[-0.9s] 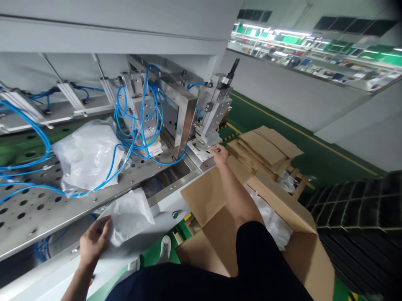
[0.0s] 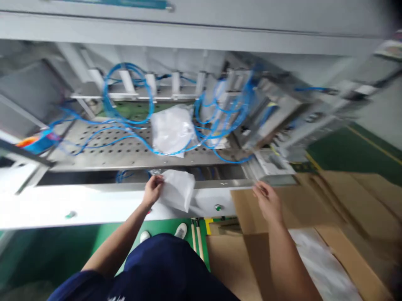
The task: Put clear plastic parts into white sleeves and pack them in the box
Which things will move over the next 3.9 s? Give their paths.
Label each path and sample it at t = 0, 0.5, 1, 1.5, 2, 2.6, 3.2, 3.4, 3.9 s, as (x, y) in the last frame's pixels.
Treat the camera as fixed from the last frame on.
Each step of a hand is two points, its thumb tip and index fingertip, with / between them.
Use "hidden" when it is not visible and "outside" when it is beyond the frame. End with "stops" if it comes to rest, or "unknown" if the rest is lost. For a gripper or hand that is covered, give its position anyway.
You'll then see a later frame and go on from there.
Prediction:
white translucent sleeve: (177, 189) (90, 237) (86, 236) (91, 246) (89, 247) (82, 235) (64, 243) (72, 240) (85, 255)
left hand: (161, 184)/(161, 179) (78, 224)/(80, 220) (76, 225)/(74, 214) (81, 232)/(82, 219) (84, 237)/(93, 218) (50, 236)/(61, 234) (1, 266)/(42, 256) (25, 241)/(54, 235) (64, 247)/(79, 240)

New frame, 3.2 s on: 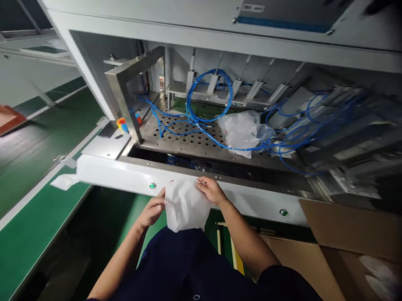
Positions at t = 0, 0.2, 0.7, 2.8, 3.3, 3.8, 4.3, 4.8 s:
white translucent sleeve: (186, 204) (186, 204) (197, 219) (204, 175) stops
left hand: (161, 205)/(170, 209) (162, 193)/(171, 196) (183, 207)/(186, 206) (194, 182)/(190, 173) (196, 182)/(191, 173) stops

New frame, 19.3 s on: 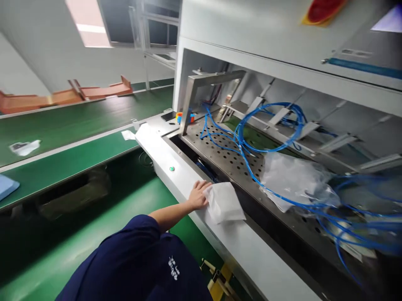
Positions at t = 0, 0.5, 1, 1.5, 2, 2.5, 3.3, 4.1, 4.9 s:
white translucent sleeve: (224, 203) (220, 206) (215, 207) (215, 207) (214, 206) (216, 209) stops

